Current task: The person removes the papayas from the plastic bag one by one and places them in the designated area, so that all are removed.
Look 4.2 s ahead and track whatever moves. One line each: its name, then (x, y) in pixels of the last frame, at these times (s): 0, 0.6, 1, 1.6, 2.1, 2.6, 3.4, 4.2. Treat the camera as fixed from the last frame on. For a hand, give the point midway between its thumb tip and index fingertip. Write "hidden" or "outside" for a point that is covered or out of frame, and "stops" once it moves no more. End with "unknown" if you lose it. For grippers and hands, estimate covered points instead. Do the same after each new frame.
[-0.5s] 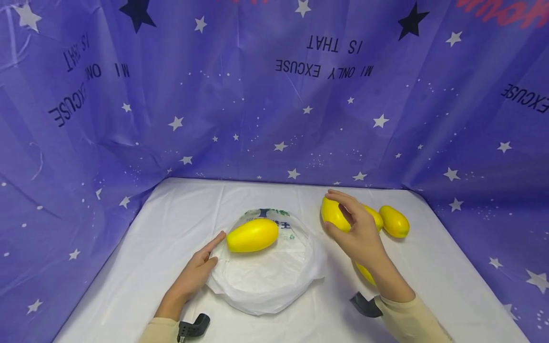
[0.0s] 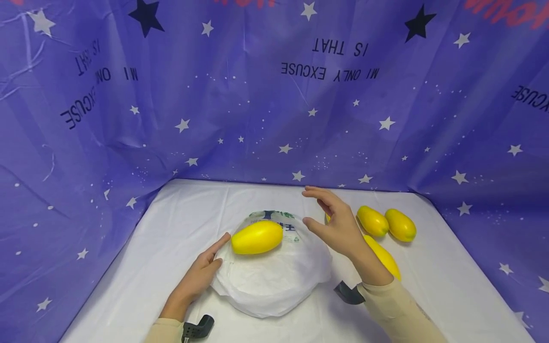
yellow papaya: (257, 237) (257, 237) (256, 237) (255, 239) (254, 245) (258, 249) (277, 243) (322, 227)
right hand: (303, 208) (272, 218) (259, 229) (258, 238) (256, 244) (260, 249) (279, 243) (326, 226)

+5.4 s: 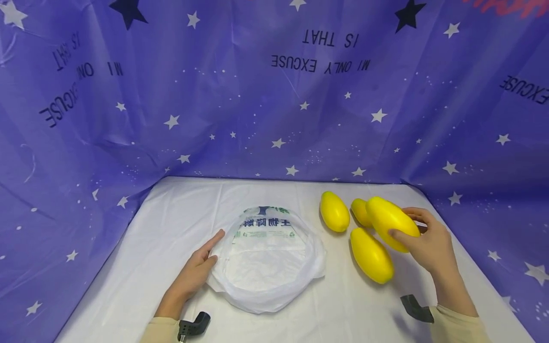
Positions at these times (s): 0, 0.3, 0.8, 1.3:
yellow papaya: (393, 224) (402, 234) (408, 250) (407, 250)
right hand: (398, 221) (407, 231) (411, 246) (411, 246)

